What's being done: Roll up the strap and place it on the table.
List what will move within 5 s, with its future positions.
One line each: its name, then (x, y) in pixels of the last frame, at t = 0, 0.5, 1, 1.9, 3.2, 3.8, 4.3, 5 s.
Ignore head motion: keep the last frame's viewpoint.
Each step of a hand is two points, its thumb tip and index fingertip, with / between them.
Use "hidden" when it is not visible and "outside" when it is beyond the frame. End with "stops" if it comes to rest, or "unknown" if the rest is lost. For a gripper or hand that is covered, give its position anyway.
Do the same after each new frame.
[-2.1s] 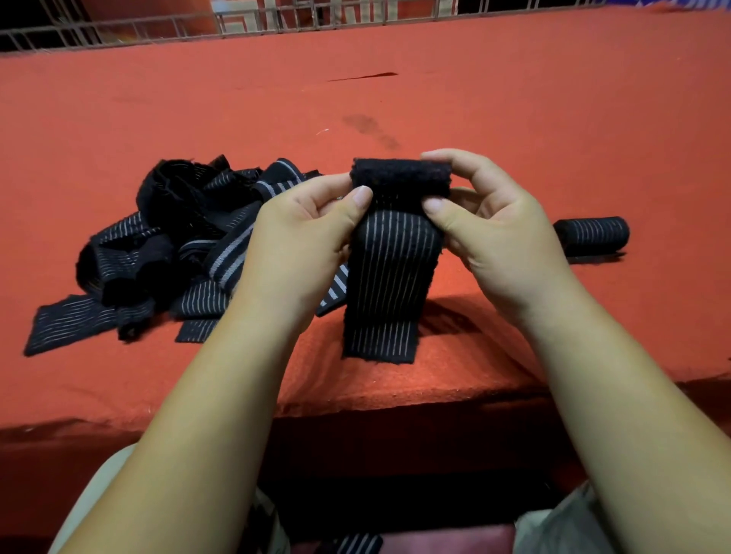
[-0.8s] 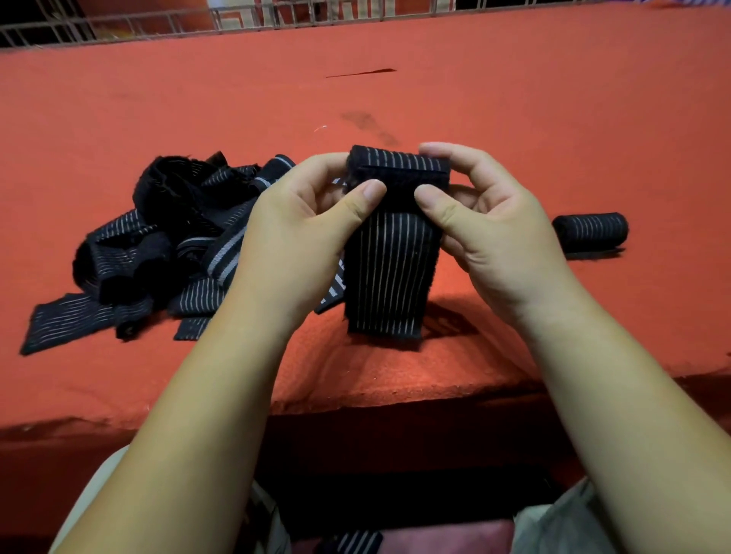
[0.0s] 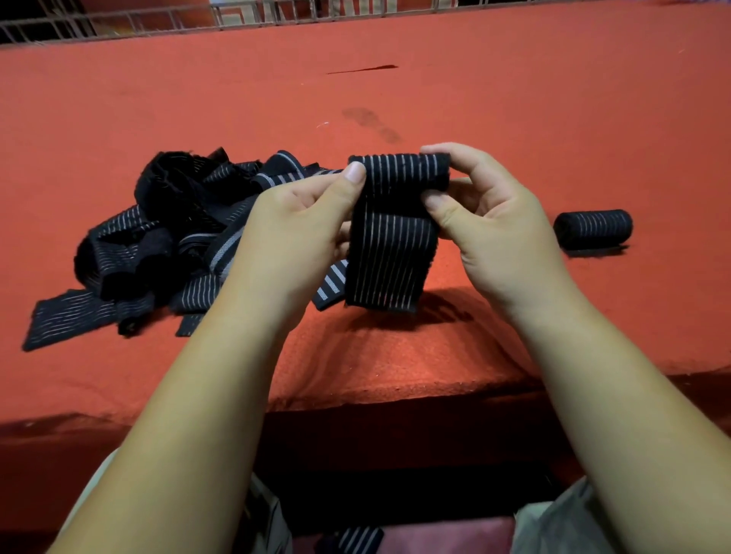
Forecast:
black pinstriped strap: (394, 223) (394, 228) (395, 235) (398, 235) (396, 226) (405, 223) (399, 219) (410, 222)
left hand: (354, 177)/(381, 199) (365, 180)/(388, 193) (373, 177)/(388, 201) (363, 198)/(372, 192) (364, 209)/(360, 193) (374, 213)/(378, 198) (367, 222)/(362, 198) (381, 229)/(382, 216)
right hand: (429, 202)/(424, 160) (433, 205)/(426, 181) (430, 205)/(428, 176) (419, 218)/(414, 171) (420, 209)/(419, 183) (424, 217)/(430, 179) (418, 228)/(423, 191) (436, 230)/(432, 195)

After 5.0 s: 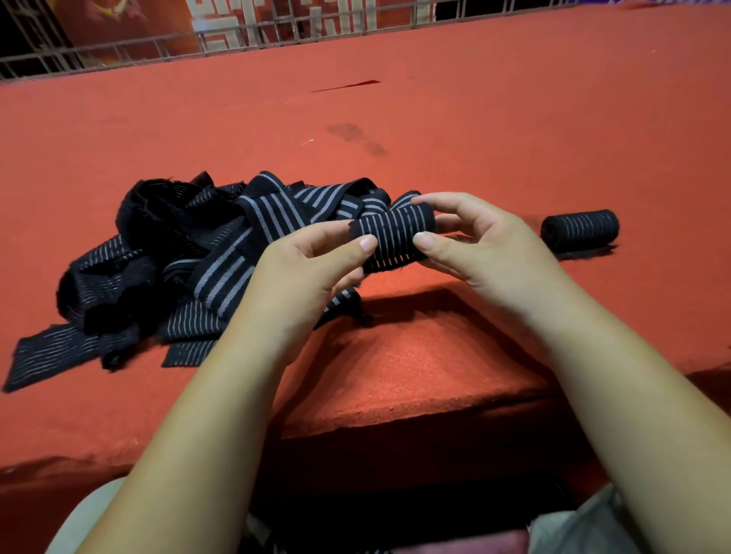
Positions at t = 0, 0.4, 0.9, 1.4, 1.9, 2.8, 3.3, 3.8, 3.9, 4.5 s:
black pinstriped strap: (394, 235) (458, 244) (583, 247) (597, 244) stops
left hand: (366, 244)/(366, 231) (431, 256)/(432, 237) (553, 263)/(538, 246) (580, 258)/(561, 243) (569, 293)/(559, 281) (411, 483)/(419, 475) (314, 548)/(319, 540) outside outside outside
right hand: (421, 242)/(415, 207) (483, 245)/(483, 215) (608, 254)/(606, 222) (628, 260)/(623, 230) (656, 275)/(663, 246) (455, 437)/(460, 460) (389, 539)/(385, 533) outside outside outside

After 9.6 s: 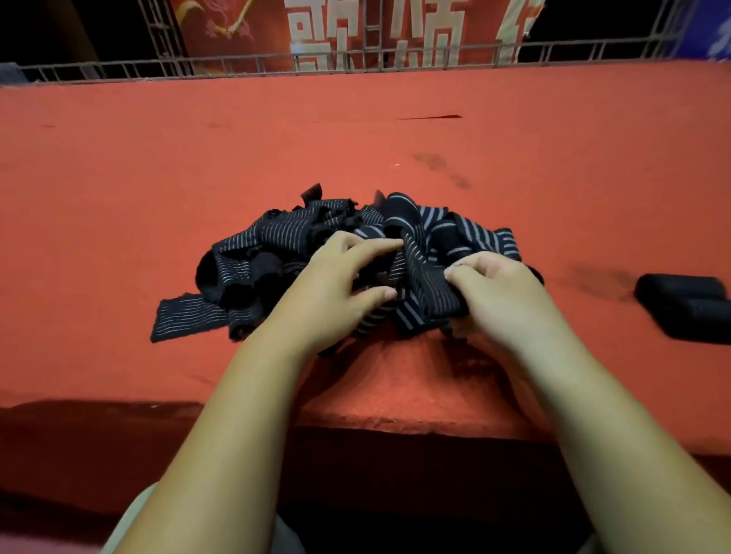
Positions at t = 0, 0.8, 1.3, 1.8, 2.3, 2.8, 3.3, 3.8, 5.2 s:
black pinstriped strap: (429, 283) (448, 317) (459, 321) (464, 313) (465, 326) (457, 331) (461, 323) (468, 324) (466, 311)
left hand: (390, 292)/(401, 239) (424, 308)/(424, 258) (440, 314)/(402, 272) (439, 296)/(422, 259) (409, 258)/(408, 259) (412, 265)/(405, 272) (415, 251)/(416, 246) (442, 267)/(457, 247) (469, 246)/(476, 242)
right hand: (450, 270)/(445, 287) (475, 286)/(452, 275) (504, 285)/(482, 278) (508, 285)/(487, 271) (511, 288)/(508, 304) (495, 305)/(486, 319) (502, 315)/(516, 318) (487, 240)/(488, 243) (521, 270)/(526, 232)

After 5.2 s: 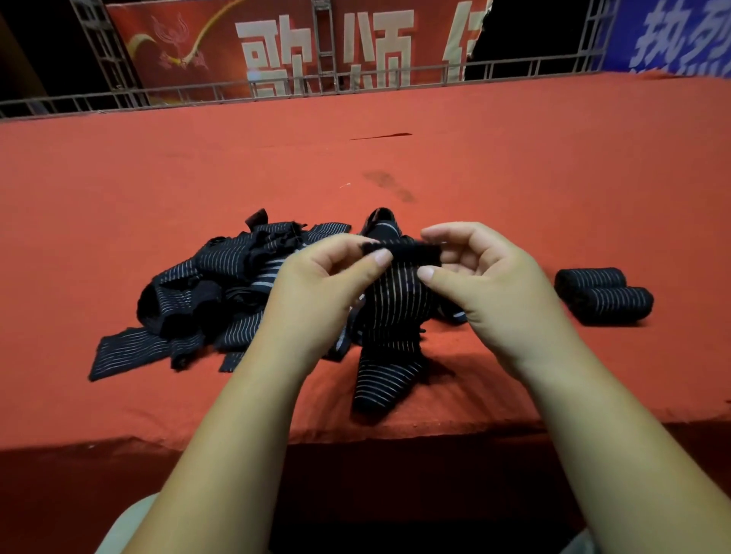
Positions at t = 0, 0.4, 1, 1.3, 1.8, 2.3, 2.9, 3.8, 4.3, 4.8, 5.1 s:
black pinstriped strap: (394, 318) (400, 322) (349, 323) (318, 323) (320, 327) (347, 347) (365, 340) (374, 343) (369, 349) (378, 354) (380, 335)
black pinstriped strap: (228, 257) (228, 257) (228, 257) (231, 258) (231, 263) (255, 310) (296, 328) (318, 327) (321, 337) (320, 374) (326, 337)
left hand: (378, 258)/(384, 254) (351, 252)/(363, 270) (229, 273)/(207, 263) (240, 267)/(202, 255) (201, 260)/(206, 244) (244, 312)/(256, 317) (299, 349)/(324, 331) (306, 306)/(315, 273) (295, 294)/(297, 285) (238, 255)/(241, 255) (283, 259)/(290, 309)
right hand: (427, 276)/(425, 242) (431, 256)/(424, 258) (339, 259)/(335, 264) (307, 275)/(303, 280) (309, 290)/(306, 290) (330, 298)/(325, 305) (355, 293)/(328, 296) (373, 305)/(351, 310) (365, 306)/(341, 308) (370, 311)/(353, 316) (384, 294)/(363, 296)

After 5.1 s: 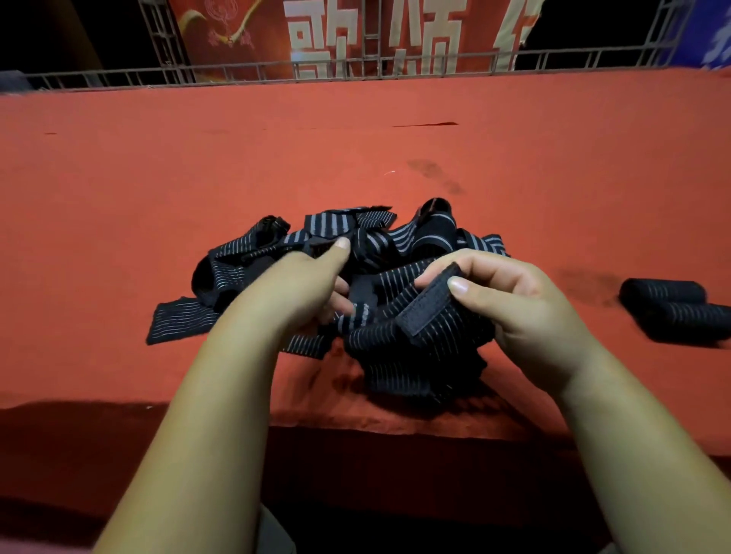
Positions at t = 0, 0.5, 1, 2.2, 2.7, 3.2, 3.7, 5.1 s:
black pinstriped strap: (445, 329) (476, 347) (675, 352) outside (653, 369) (673, 361) outside (604, 298)
black pinstriped strap: (383, 326) (420, 286) (466, 73) (425, 187) hidden hidden hidden (649, 318)
left hand: (344, 242)/(344, 293) (381, 222)/(379, 206) outside (333, 45)/(357, 31) unknown
right hand: (454, 287)/(429, 287) (486, 294)/(460, 296) (708, 56)/(676, 65) outside unknown

